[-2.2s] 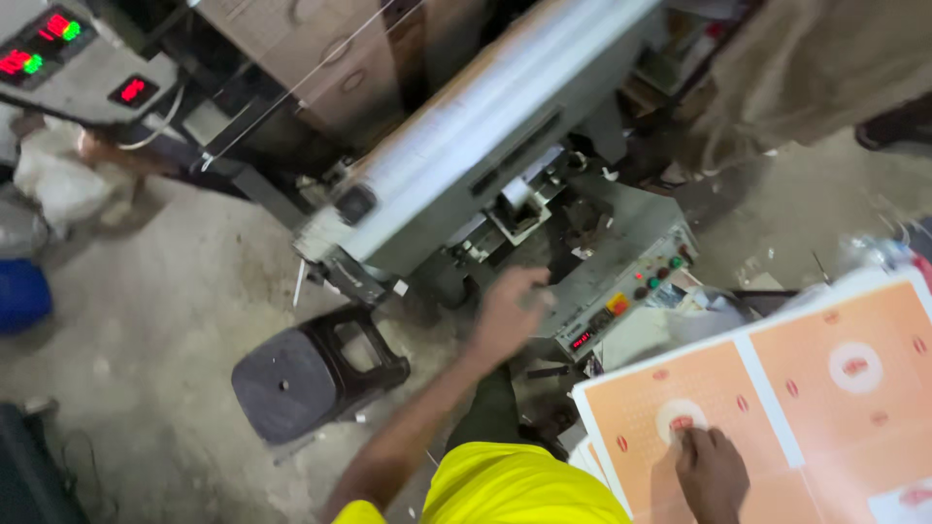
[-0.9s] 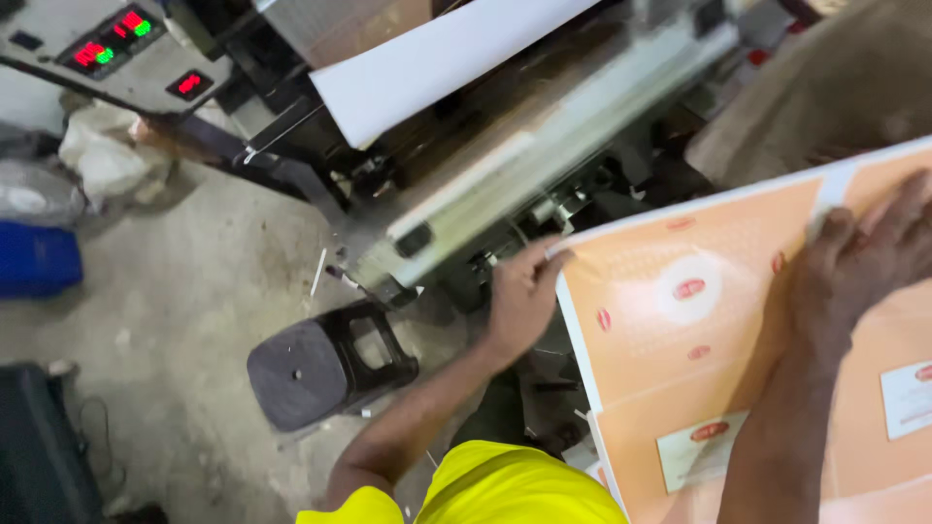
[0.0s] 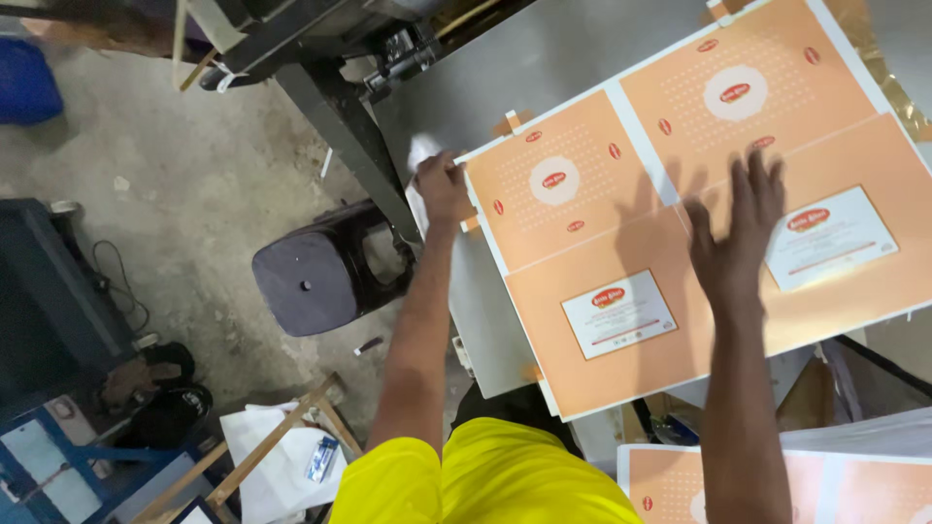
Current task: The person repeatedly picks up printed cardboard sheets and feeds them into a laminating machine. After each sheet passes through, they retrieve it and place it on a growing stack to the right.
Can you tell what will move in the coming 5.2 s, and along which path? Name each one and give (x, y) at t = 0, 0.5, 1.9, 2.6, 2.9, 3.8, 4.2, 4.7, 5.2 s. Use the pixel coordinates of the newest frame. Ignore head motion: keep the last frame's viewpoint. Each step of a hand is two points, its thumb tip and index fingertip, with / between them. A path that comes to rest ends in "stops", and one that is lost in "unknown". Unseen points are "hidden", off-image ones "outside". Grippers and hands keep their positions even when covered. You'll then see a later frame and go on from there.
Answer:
orange printed cardboard sheet: (687, 211) (520, 225) (520, 225) hidden hidden hidden hidden hidden hidden
orange printed cardboard sheet: (815, 492) outside outside (696, 226) (554, 62) (554, 62) (554, 62) (554, 62) hidden
orange printed cardboard sheet: hidden hidden hidden (826, 500) (826, 500) outside outside outside (733, 249)
left hand: (466, 159)/(461, 145) (602, 363)/(610, 356) (666, 346)/(672, 325) (485, 176)/(479, 165) (446, 134)/(441, 118) (638, 483)/(653, 475) outside (640, 278)/(641, 258) (506, 193)/(499, 183)
right hand: (689, 196)/(736, 149) outside outside (665, 143)/(709, 96) (772, 294)/(818, 272) outside outside outside (684, 144)/(724, 96)

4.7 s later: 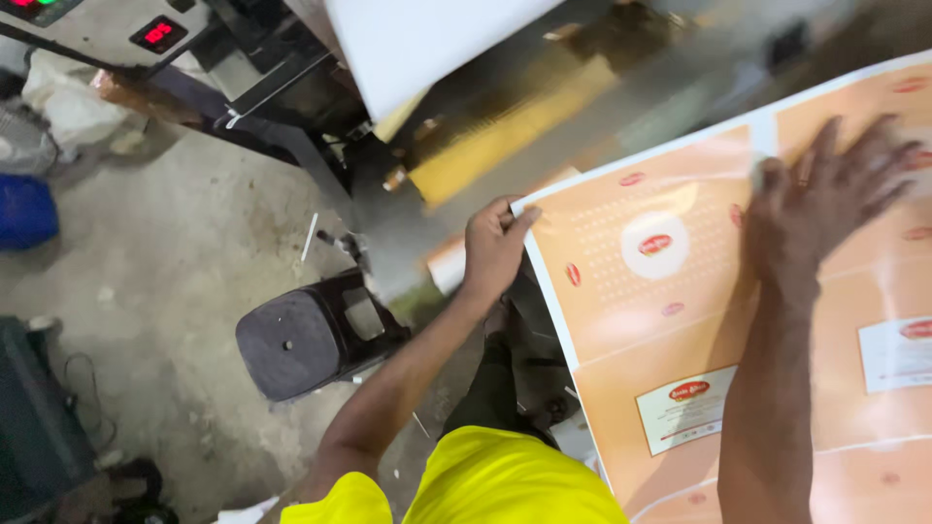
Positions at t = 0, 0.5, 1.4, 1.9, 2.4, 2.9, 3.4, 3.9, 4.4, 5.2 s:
orange printed cardboard sheet: (779, 313) (586, 178) hidden hidden (472, 122) (472, 122) hidden hidden hidden hidden
orange printed cardboard sheet: (810, 410) (810, 410) (793, 519) outside outside (689, 248) (550, 140) (530, 127) stops
orange printed cardboard sheet: hidden hidden hidden hidden (789, 417) (789, 417) (789, 417) (785, 494) outside outside
left hand: (535, 215)/(535, 204) (449, 211)/(443, 204) (605, 377)/(610, 331) (605, 413)/(610, 402) (715, 523)/outside (501, 208)/(496, 205) (427, 190)/(424, 188) (548, 264)/(551, 243) (598, 399)/(606, 373) outside
right hand: (769, 167)/(832, 124) (567, 149)/(585, 115) (696, 487)/(699, 486) (716, 472)/(718, 475) outside (660, 161)/(698, 125) (559, 158)/(577, 119) (695, 475)/(694, 470) (714, 461)/(713, 463) (848, 477)/(901, 475)

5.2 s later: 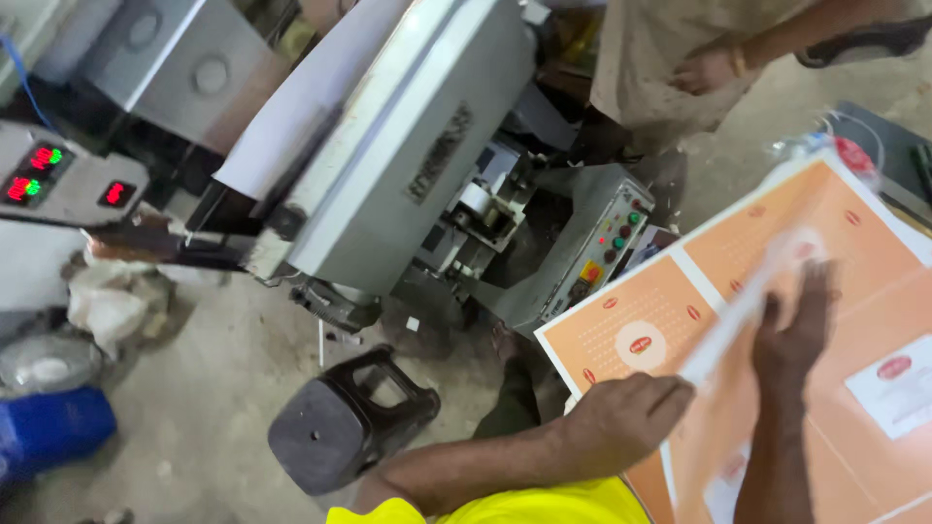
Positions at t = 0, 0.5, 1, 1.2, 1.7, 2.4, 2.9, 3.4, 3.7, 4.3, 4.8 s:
orange printed cardboard sheet: (743, 393) (522, 174) (388, 144) (272, 111) (272, 111) (272, 111) (272, 111) (272, 111) hidden hidden hidden
orange printed cardboard sheet: (815, 313) (815, 313) (815, 313) (815, 313) (785, 390) (759, 364) (758, 277) (808, 335) (796, 352) (790, 330) (758, 311)
left hand: (644, 422)/(671, 390) (429, 231)/(427, 230) (364, 239)/(361, 239) (335, 231)/(324, 226) (529, 328)/(529, 325) (576, 335)/(579, 319) (488, 240)/(491, 232) (122, 260)/(118, 254) (107, 228)/(114, 226) (550, 348)/(532, 329) (567, 308)/(564, 302)
right hand: (773, 297)/(810, 272) (519, 141)/(532, 108) (424, 158)/(423, 126) (498, 175)/(494, 145) (663, 392)/(689, 363) (715, 317)/(754, 291) (661, 149)/(717, 115) (677, 270)/(714, 249) (676, 277)/(713, 255) (718, 340)/(722, 340) (681, 425)/(689, 422)

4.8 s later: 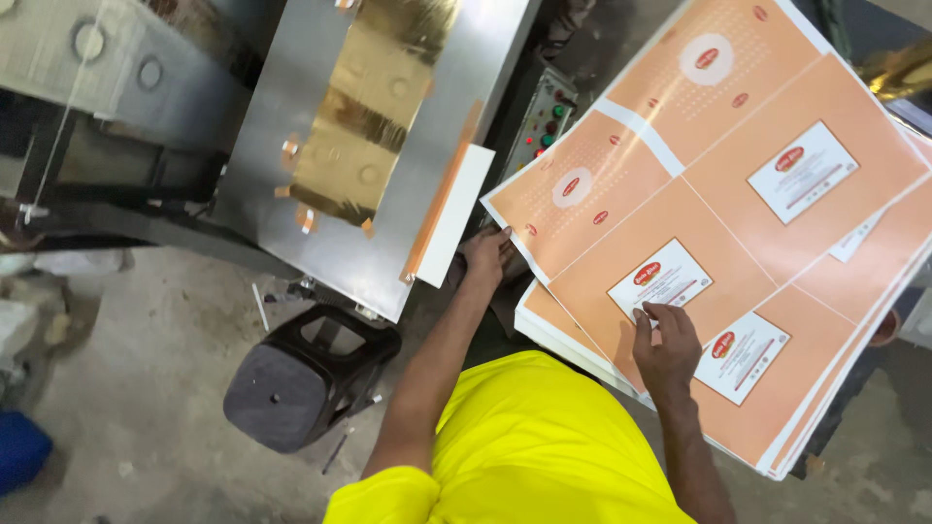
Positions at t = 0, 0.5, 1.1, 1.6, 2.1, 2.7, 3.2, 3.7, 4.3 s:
orange printed cardboard sheet: (696, 189) (731, 210) (722, 209) (721, 208) (720, 197) (604, 92) (411, 67) (359, 80) (337, 41)
left hand: (515, 220)/(511, 214) (544, 290)/(533, 273) (522, 268)/(509, 233) (524, 263)/(512, 231) (716, 265)/(717, 236) (404, 174)/(405, 173) (321, 168)/(315, 173) (291, 192)/(287, 199) (313, 194)/(294, 181)
right hand: (641, 313)/(649, 308) (674, 306)/(684, 303) (651, 296)/(655, 300) (647, 283)/(655, 288) (726, 308)/(739, 298) (698, 210)/(671, 202) (546, 142)/(558, 149) (524, 157)/(538, 153) (507, 153)/(516, 150)

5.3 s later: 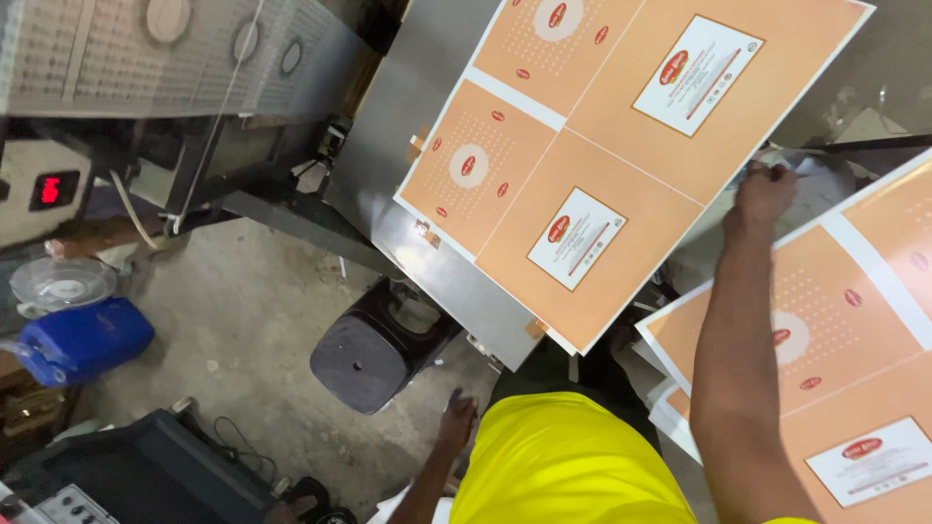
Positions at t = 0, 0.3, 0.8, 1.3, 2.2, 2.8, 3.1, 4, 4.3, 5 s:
orange printed cardboard sheet: (874, 364) (874, 364) (925, 345) outside (769, 137) (512, 119) (450, 89) stops
left hand: (483, 390)/(482, 395) (506, 362)/(509, 362) (661, 314)/(648, 281) (664, 329)/(660, 315) (487, 166)/(487, 162) (399, 185)/(391, 181) (346, 166)/(339, 160) (682, 392)/(685, 364) (677, 390)/(680, 364) (282, 305)/(244, 301)
right hand: (758, 141)/(765, 136) (829, 294)/(828, 295) (829, 381)/(826, 378) (869, 476)/(886, 471) outside (518, 91)/(512, 32) (711, 189)/(716, 181) (829, 361)/(830, 362) (831, 359)/(831, 359) (827, 360)/(837, 368)

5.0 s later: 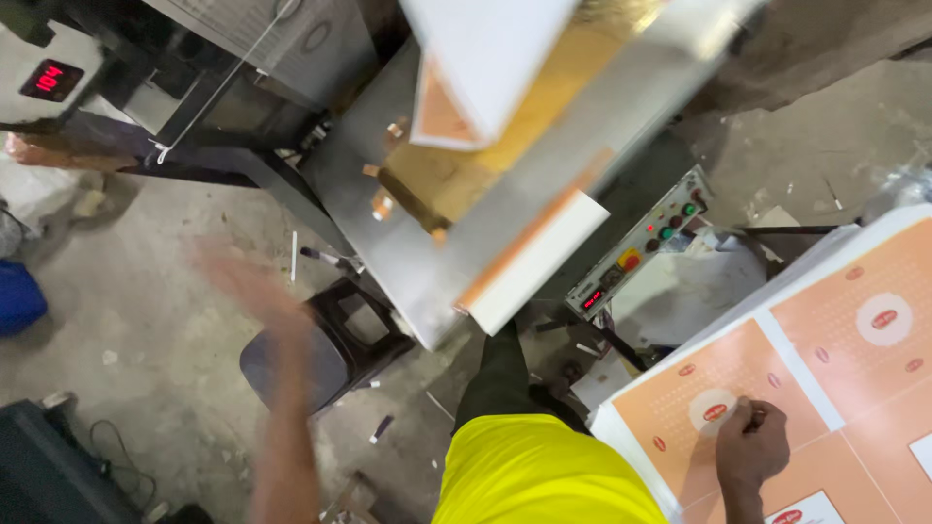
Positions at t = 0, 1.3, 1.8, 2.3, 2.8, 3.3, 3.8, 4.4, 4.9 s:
orange printed cardboard sheet: (837, 429) (821, 415) (826, 414) (862, 427) (687, 197) (581, 157) (560, 170) stops
left hand: (245, 256)/(203, 245) (609, 389)/(599, 344) (629, 410)/(635, 391) (691, 375)/(693, 357) (484, 206)/(480, 206) (420, 176)/(413, 174) (391, 177)/(386, 177) (349, 341)/(347, 340) (437, 418)/(441, 422)
right hand: (743, 400)/(751, 409) (782, 490)/(776, 501) (719, 453)/(726, 453) outside/(887, 523) (772, 305)/(793, 292) (666, 221)/(687, 210) (671, 271)/(681, 261) (654, 217)/(655, 217) (674, 233)/(687, 231)

